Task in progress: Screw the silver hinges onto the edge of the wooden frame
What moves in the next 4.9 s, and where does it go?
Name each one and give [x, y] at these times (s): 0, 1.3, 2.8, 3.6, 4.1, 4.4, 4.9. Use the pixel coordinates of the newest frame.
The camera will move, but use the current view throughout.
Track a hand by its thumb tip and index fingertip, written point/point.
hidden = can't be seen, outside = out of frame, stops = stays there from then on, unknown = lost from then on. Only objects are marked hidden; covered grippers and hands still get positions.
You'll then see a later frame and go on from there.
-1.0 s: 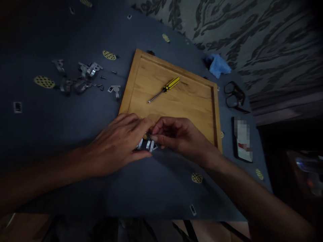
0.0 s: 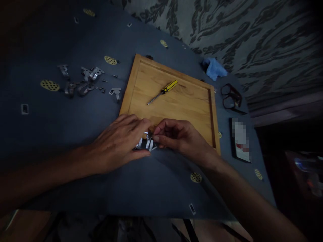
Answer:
right hand: [149, 139]/[155, 138] [151, 139]/[147, 139] [155, 138]/[153, 138] [153, 139]/[150, 140] [154, 141]/[148, 135] [175, 131]/[171, 131] [169, 105]/[166, 93]

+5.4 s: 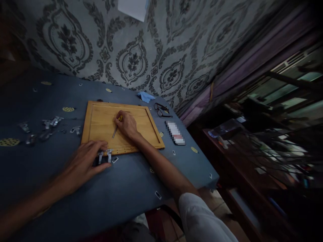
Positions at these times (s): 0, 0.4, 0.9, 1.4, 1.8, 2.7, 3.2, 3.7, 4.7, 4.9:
yellow and black screwdriver: [118, 124] [124, 120] [133, 127] [127, 133] [126, 134] [124, 136] stops
right hand: [112, 118]/[116, 117] [120, 114]/[123, 112] [129, 125]/[133, 126] [120, 137]/[125, 134] [119, 137]/[124, 135] [113, 141]/[124, 137] [111, 143]/[116, 137] stops

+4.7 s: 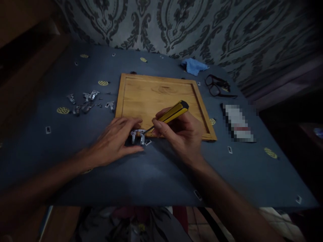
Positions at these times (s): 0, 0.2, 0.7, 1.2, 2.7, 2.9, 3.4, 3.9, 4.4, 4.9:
yellow and black screwdriver: [167, 117] [166, 118] [167, 120] [170, 118] [172, 116] [170, 117] [169, 118] [159, 114] [150, 110] [147, 108]
right hand: [149, 122]/[157, 119] [148, 123]/[156, 118] [151, 124]/[154, 122] [154, 122]/[157, 120] [158, 118]/[162, 117] [156, 119]/[161, 119] [154, 122]/[158, 119] [141, 120]/[151, 119] [136, 115]/[146, 115] [136, 111]/[137, 105]

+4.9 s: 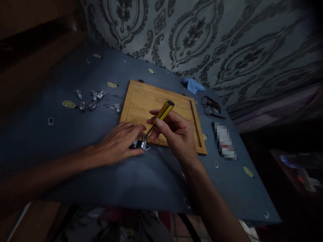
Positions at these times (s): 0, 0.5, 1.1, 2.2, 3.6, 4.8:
yellow and black screwdriver: [160, 117] [157, 119] [158, 120] [160, 121] [172, 122] [165, 123]
right hand: [152, 118]/[149, 112] [148, 124]/[147, 119] [146, 122]/[155, 124] [148, 123]/[153, 116] [167, 118]/[171, 123] [152, 125]/[157, 132]

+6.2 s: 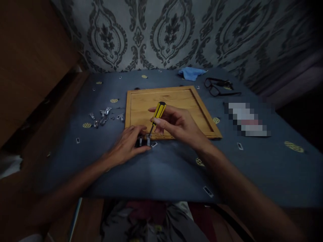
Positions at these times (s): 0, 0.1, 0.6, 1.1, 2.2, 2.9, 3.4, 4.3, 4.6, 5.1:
yellow and black screwdriver: [157, 116] [156, 116] [155, 119] [168, 112] [158, 119] [149, 120] [168, 108] [158, 119] [157, 120] [154, 119]
right hand: [150, 121]/[149, 115] [148, 122]/[152, 120] [147, 124]/[153, 123] [158, 109]/[166, 113] [148, 126]/[150, 121] [141, 127]/[141, 119] [156, 111]/[162, 113] [147, 121]/[154, 122] [147, 121]/[153, 123] [148, 123]/[149, 119]

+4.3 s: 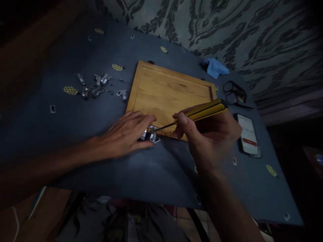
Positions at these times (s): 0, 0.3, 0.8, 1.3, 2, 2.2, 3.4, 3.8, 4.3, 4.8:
yellow and black screwdriver: [193, 115] [191, 116] [189, 113] [190, 117] [188, 115] [188, 114] [193, 121] [207, 116] [199, 116] [195, 114]
right hand: [175, 112]/[181, 116] [174, 112]/[180, 117] [177, 116]/[176, 109] [178, 116]/[180, 120] [176, 115]/[179, 117] [180, 116]/[170, 110] [174, 125]/[181, 126] [192, 111]/[196, 119] [182, 112]/[190, 119] [185, 119]/[180, 120]

